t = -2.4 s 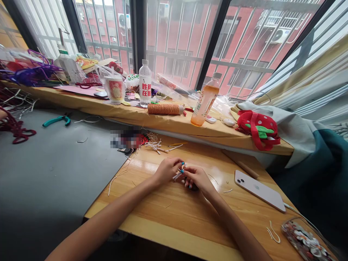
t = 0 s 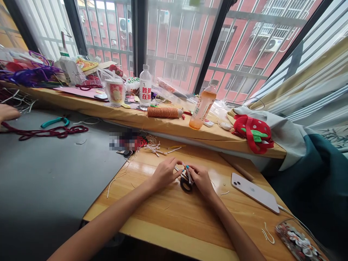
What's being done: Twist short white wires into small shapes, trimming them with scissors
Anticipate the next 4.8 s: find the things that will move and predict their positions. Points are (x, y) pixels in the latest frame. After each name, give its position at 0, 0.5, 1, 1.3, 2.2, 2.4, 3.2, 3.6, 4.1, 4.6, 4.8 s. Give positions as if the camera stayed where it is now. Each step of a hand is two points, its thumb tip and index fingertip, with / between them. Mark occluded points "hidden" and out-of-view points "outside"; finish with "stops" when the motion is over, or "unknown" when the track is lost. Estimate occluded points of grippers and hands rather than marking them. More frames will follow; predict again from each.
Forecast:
small twisted white wire piece: (186, 171) (184, 174) (183, 174) (183, 173) (183, 172) (183, 172) (185, 170) (181, 165) (176, 154) stops
left hand: (182, 170)/(183, 166) (182, 170)/(183, 170) (181, 171)/(182, 172) (179, 170)/(182, 171) (179, 172)/(185, 176) (180, 172)/(186, 174) (188, 167)/(186, 167) (182, 164)/(180, 162) (173, 153)/(175, 153) stops
right hand: (188, 167)/(182, 168) (187, 172)/(181, 171) (186, 172)/(181, 174) (187, 171)/(186, 176) (188, 169)/(186, 175) (187, 168)/(185, 175) (188, 164)/(183, 166) (189, 166)/(186, 162) (193, 186)/(187, 180) (187, 185)/(179, 175) (183, 178)/(179, 177)

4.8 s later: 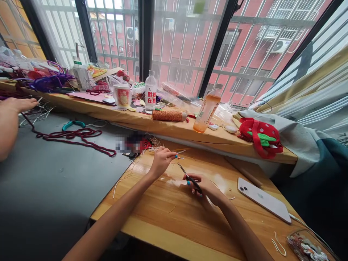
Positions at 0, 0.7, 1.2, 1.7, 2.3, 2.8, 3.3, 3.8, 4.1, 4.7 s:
black-handled scissors: (190, 180) (192, 178) (194, 179) (192, 178) (193, 179) (192, 178) (193, 179) (192, 179) (187, 178) (174, 192)
small twisted white wire piece: (179, 157) (180, 162) (180, 160) (181, 163) (181, 160) (182, 163) (180, 162) (181, 164) (168, 142) hidden
left hand: (176, 156)/(178, 155) (178, 160)/(180, 159) (177, 158)/(178, 158) (179, 160)/(180, 162) (177, 158)/(178, 162) (178, 160)/(179, 163) (177, 158)/(177, 162) (178, 159)/(178, 164) (163, 145)/(166, 143) (168, 152)/(169, 151)
right hand: (187, 181)/(183, 180) (187, 182)/(188, 185) (187, 182)/(189, 184) (188, 181)/(188, 185) (186, 182)/(188, 184) (188, 182)/(191, 187) (187, 182)/(188, 185) (188, 183)/(192, 190) (187, 183)/(183, 174) (179, 194)/(171, 187)

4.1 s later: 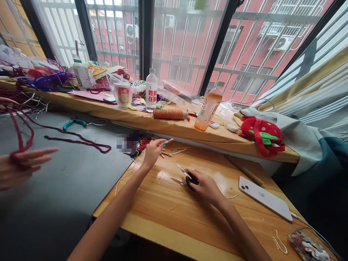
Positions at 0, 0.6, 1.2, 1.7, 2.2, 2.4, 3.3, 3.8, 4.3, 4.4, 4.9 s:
black-handled scissors: (189, 176) (177, 191) stops
folded white wire piece: hidden hidden (208, 159) (231, 163) (231, 158) (216, 160) (202, 170) (213, 161) (195, 172) (196, 172) (192, 171)
thin orange thread: hidden hidden hidden hidden hidden hidden hidden (181, 153) (182, 191) (182, 194) (198, 201)
left hand: (164, 144)/(167, 142) (169, 151)/(170, 149) (204, 166)/(202, 167) (208, 159)/(210, 156) (210, 160)/(209, 161) (208, 162)/(207, 163) (184, 164)/(187, 159) (182, 160)/(185, 164) (191, 173)/(197, 165) stops
right hand: (189, 181)/(184, 173) (181, 192)/(172, 185) (207, 162)/(202, 159) (233, 160)/(229, 159) (228, 158)/(227, 165) (207, 165)/(212, 165) (199, 172)/(201, 176) (210, 163)/(210, 170) (193, 171)/(188, 170) (193, 172)/(187, 171) (196, 168)/(195, 177)

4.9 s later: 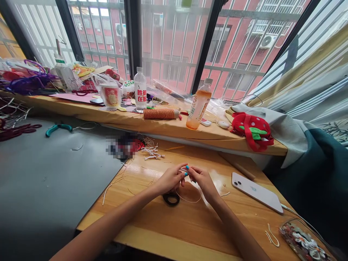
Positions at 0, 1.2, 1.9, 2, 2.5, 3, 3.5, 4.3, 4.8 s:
left hand: (185, 173)/(188, 164) (186, 176)/(189, 178) (186, 175)/(187, 177) (187, 176)/(189, 178) (185, 173)/(186, 175) (183, 172)/(183, 174) (186, 174)/(187, 176) (186, 176)/(189, 180) (182, 170)/(182, 175)

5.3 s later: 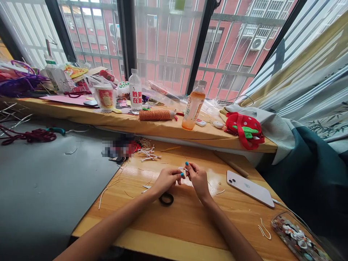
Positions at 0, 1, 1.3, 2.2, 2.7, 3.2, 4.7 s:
folded white wire piece: (184, 173) (193, 175) (183, 163) (186, 163) (193, 180) (176, 177) (180, 170)
left hand: (182, 175)/(185, 179) (184, 175)/(182, 184) (173, 166)/(172, 174) (176, 165)/(174, 175) (183, 178)/(184, 184) (175, 175)/(176, 181) (179, 169)/(181, 174)
right hand: (187, 163)/(185, 170) (185, 167)/(183, 172) (181, 173)/(181, 179) (187, 169)/(186, 174) (188, 166)/(188, 172) (181, 176)/(180, 181) (184, 170)/(178, 168)

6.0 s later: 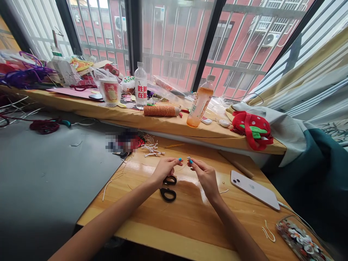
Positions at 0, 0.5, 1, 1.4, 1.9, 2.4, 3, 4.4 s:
folded white wire piece: (189, 159) (189, 169) (189, 176) stops
left hand: (182, 158)/(184, 163) (179, 163)/(188, 158) (179, 167)/(182, 167) (180, 167)/(185, 167) (182, 168)/(183, 169) (182, 169)/(182, 171) (182, 170)/(181, 172) (185, 167)/(184, 165)
right hand: (191, 163)/(187, 159) (188, 166)/(185, 168) (188, 170)/(186, 172) (188, 170)/(187, 173) (187, 171)/(187, 173) (188, 170)/(188, 172) (187, 170)/(188, 173) (185, 167)/(183, 168)

